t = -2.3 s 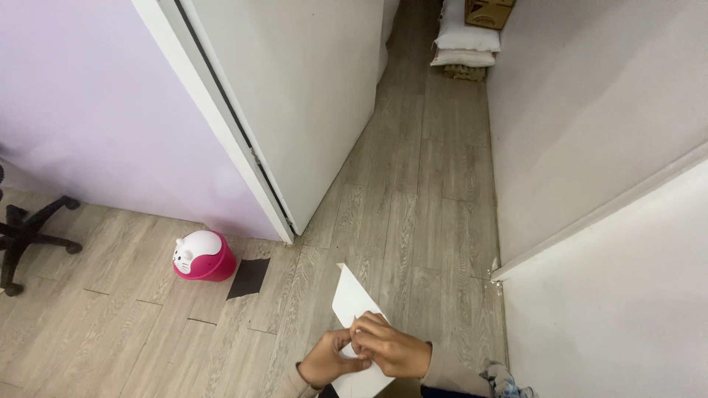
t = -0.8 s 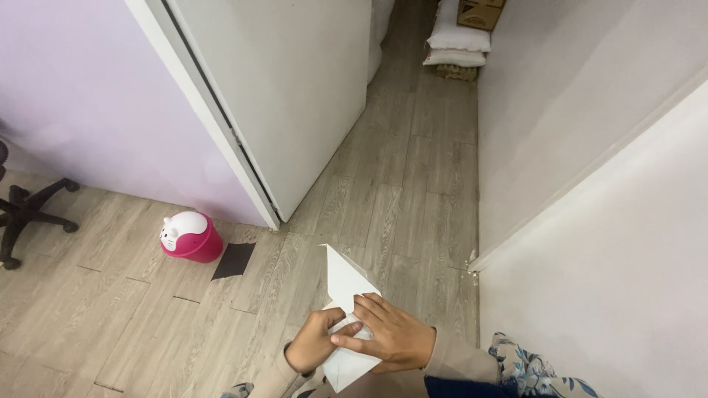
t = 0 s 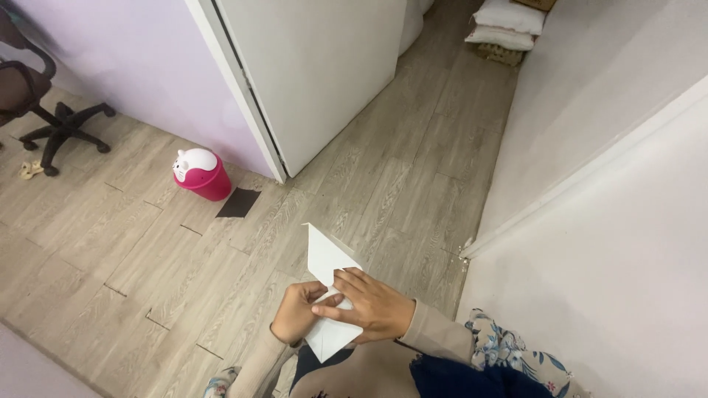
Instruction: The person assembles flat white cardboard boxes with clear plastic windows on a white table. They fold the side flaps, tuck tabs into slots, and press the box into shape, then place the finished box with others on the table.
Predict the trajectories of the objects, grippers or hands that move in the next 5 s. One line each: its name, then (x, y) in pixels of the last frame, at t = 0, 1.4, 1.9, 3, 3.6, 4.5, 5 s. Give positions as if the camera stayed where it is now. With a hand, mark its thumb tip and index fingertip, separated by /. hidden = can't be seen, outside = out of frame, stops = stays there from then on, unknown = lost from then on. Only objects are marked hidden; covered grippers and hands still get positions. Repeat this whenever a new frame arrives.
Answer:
long white cardboard box with window lid: (334, 293) (325, 269) (297, 236) (204, 290) outside outside outside
left hand: (342, 300)/(315, 311) (329, 282)/(340, 271) (291, 259)/(301, 236) (219, 303)/(213, 277) outside outside outside
right hand: (348, 355)/(316, 312) (330, 313)/(309, 278) (302, 282)/(286, 252) (254, 319)/(211, 305) (40, 381)/outside outside unknown

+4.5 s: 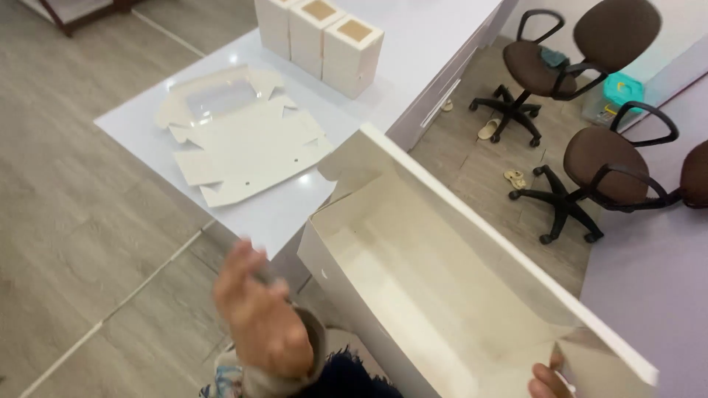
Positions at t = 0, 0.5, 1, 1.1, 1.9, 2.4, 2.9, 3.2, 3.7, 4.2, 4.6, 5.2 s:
long white cardboard box with window lid: (454, 282) (388, 174) (305, 124) (315, 123) (315, 98) (344, 97) (331, 85) stops
left hand: (294, 323)/(295, 290) (290, 181)/(298, 150) (237, 128)/(214, 114) (247, 120)/(222, 110) (336, 133)/(296, 96) (359, 145)/(335, 107) (355, 129)/(335, 103) (352, 137)/(325, 101) (351, 126)/(322, 94) (355, 120)/(330, 89) (354, 129)/(329, 94) (350, 128)/(320, 91)

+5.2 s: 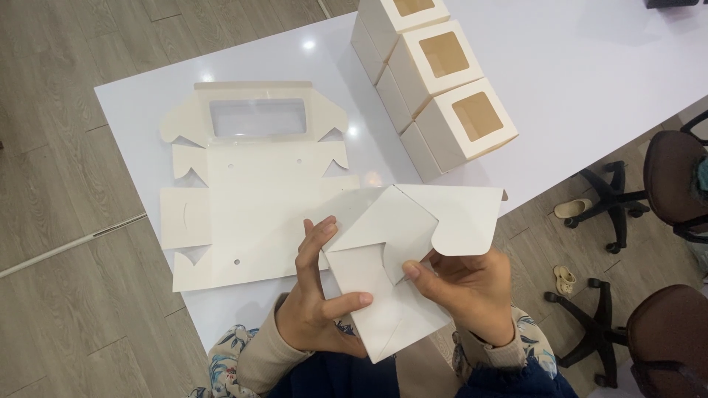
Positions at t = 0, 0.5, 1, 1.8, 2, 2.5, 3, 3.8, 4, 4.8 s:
long white cardboard box with window lid: (400, 256) (399, 257) (400, 257) (395, 253) (395, 253) (391, 248) (390, 238) (386, 217) (368, 204) (337, 202)
left hand: (385, 347)/(365, 297) (385, 344)/(366, 294) (389, 338)/(367, 291) (388, 336)/(363, 299) (385, 335)/(361, 299) (383, 328)/(359, 294) (386, 324)/(361, 290) (375, 303)/(340, 259) (350, 309)/(309, 241) (311, 268)/(279, 236)
right hand: (410, 269)/(422, 255) (407, 267)/(422, 265) (405, 269)/(417, 221) (395, 283)/(413, 220) (394, 280)/(412, 224) (392, 288)/(406, 231) (393, 277)/(404, 255) (382, 272)/(395, 221) (354, 268)/(355, 231) (313, 265)/(306, 263)

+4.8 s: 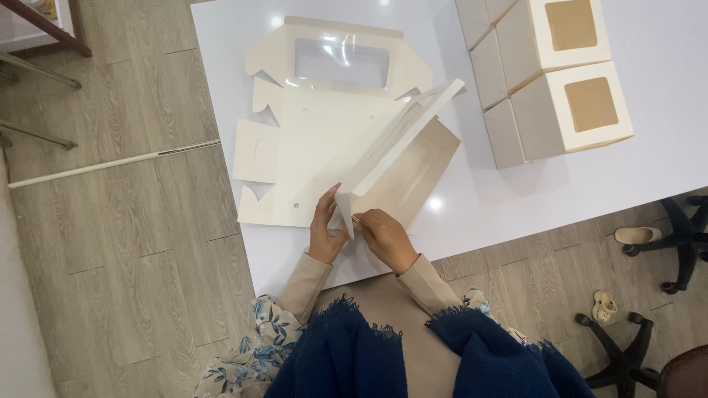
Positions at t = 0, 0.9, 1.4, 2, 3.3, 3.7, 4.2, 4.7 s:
long white cardboard box with window lid: (400, 166) (396, 163) (392, 160) (388, 157) (387, 156) (383, 161) (374, 165) (373, 164)
left hand: (361, 225)/(336, 187) (356, 220)/(328, 185) (355, 216)/(329, 183) (356, 220)/(327, 182) (356, 215)/(325, 180) (342, 213)/(323, 180) (338, 206)/(319, 179) (347, 217)/(320, 185)
right hand: (362, 224)/(355, 220) (366, 229)/(356, 214) (368, 225)/(355, 215) (366, 228)/(354, 220) (353, 225)/(352, 216) (347, 218)/(354, 219) (344, 211)/(345, 205) (347, 215)/(343, 214)

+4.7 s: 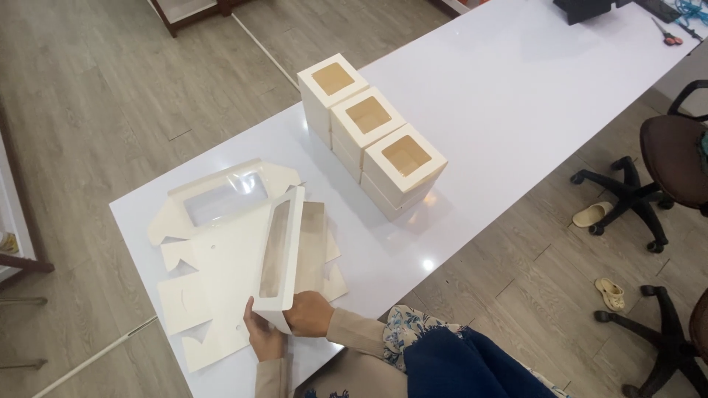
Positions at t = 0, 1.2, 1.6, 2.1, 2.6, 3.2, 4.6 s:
long white cardboard box with window lid: (290, 260) (296, 254) (295, 252) (255, 288) (264, 289) (278, 283) (264, 274)
left hand: (283, 316)/(250, 298) (263, 317)/(247, 300) (318, 310)/(258, 297) (196, 305)/(179, 281) (212, 314)/(190, 296) (233, 318)/(215, 307) (322, 260)/(305, 254)
right hand: (284, 315)/(280, 315) (333, 264)/(337, 250) (320, 211)/(317, 200) (307, 292)/(320, 270) (320, 274)/(339, 242) (332, 267)/(320, 239) (308, 233)/(309, 225)

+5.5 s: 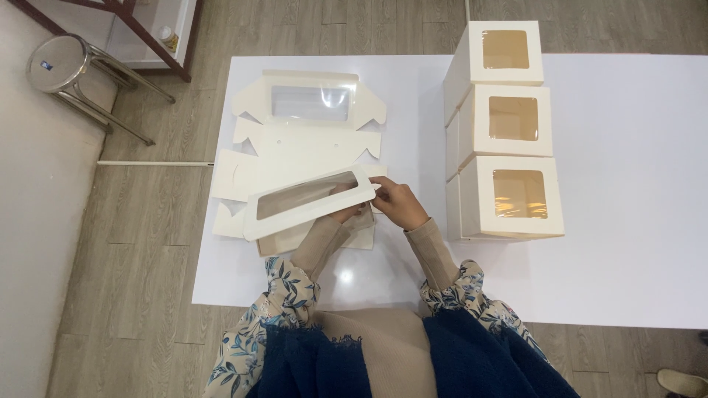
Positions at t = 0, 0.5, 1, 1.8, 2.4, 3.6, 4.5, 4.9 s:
long white cardboard box with window lid: (310, 208) (311, 216) (310, 215) (307, 221) (308, 219) (306, 226) (314, 211) (350, 240)
left hand: (372, 196)/(359, 190) (367, 212)/(350, 195) (365, 214)/(351, 188) (358, 201)/(343, 183) (354, 215)/(350, 204) (243, 245)/(242, 233) (251, 245)/(250, 229) (342, 290)/(325, 265)
right hand: (371, 200)/(367, 182) (374, 204)/(367, 187) (377, 200)/(369, 186) (366, 211)/(363, 195) (374, 215)/(368, 204) (354, 211)/(364, 194) (380, 203)/(378, 194) (378, 222)/(373, 229)

